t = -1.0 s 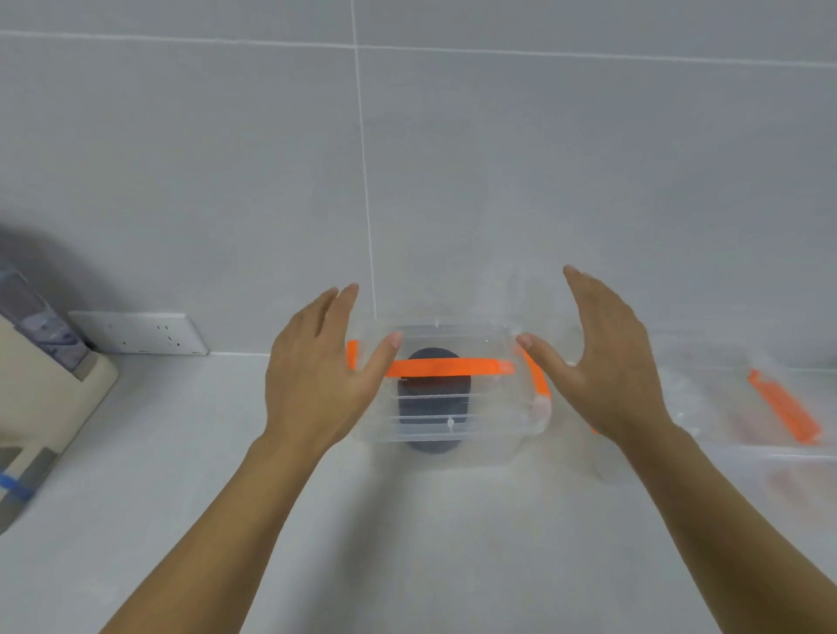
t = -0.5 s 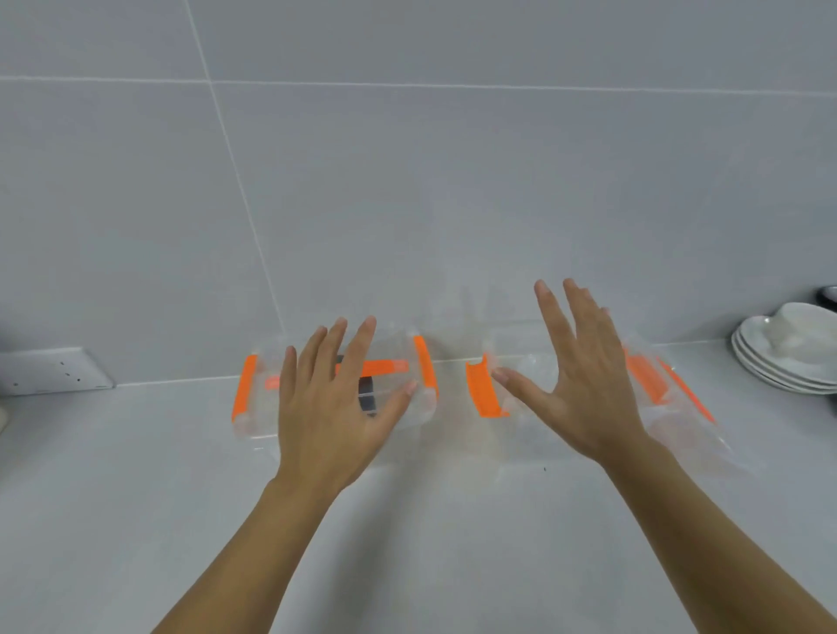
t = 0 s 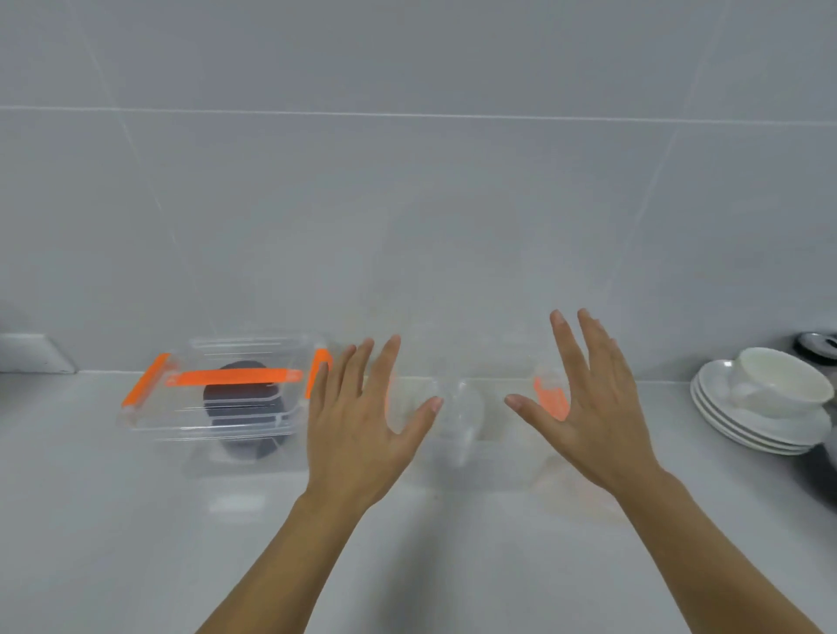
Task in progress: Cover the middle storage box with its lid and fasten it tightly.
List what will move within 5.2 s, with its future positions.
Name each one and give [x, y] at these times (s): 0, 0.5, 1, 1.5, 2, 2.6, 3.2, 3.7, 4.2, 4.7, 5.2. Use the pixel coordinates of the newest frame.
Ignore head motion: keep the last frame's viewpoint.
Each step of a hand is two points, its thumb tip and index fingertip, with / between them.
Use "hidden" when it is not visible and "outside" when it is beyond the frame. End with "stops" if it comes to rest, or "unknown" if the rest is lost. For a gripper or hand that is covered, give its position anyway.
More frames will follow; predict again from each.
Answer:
clear plastic lid with orange handle: [602, 429] [602, 429] [602, 429] [603, 429] [596, 435] [609, 363] [503, 312] [452, 347] [464, 377] [464, 388] [463, 391]
left hand: [434, 390]/[394, 341] [523, 394]/[479, 342] [522, 401]/[488, 361] [578, 388]/[569, 366] [557, 367]/[549, 370] [552, 301]/[548, 311] [417, 301]/[418, 304] [371, 358]/[368, 360] [382, 392]/[381, 395] [390, 399]/[382, 401] [391, 405]/[387, 383]
right hand: [510, 392]/[553, 305] [593, 424]/[634, 350] [563, 504]/[592, 437] [592, 493]/[594, 439] [608, 504]/[600, 448] [685, 443]/[657, 390] [624, 377]/[596, 320] [541, 353]/[542, 330] [544, 377]/[550, 358] [546, 383]/[548, 367] [544, 388]/[542, 376]

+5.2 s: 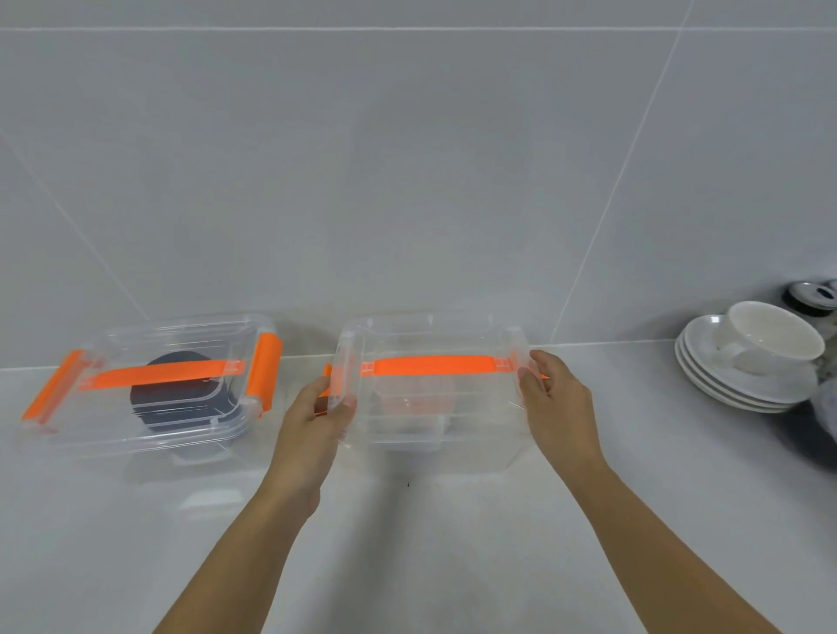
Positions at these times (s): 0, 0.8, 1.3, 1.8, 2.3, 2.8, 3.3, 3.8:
left hand: [351, 396]/[347, 369] [358, 409]/[346, 376] [347, 344]/[343, 352] [345, 347]/[333, 368] [336, 362]/[358, 367] [356, 348]/[359, 363] [346, 351]/[342, 366] [348, 350]/[343, 366]
right hand: [523, 366]/[522, 350] [520, 379]/[526, 396] [522, 335]/[521, 348] [520, 343]/[535, 351] [542, 363]/[512, 373] [513, 341]/[512, 357] [524, 362]/[524, 345] [526, 352]/[522, 351]

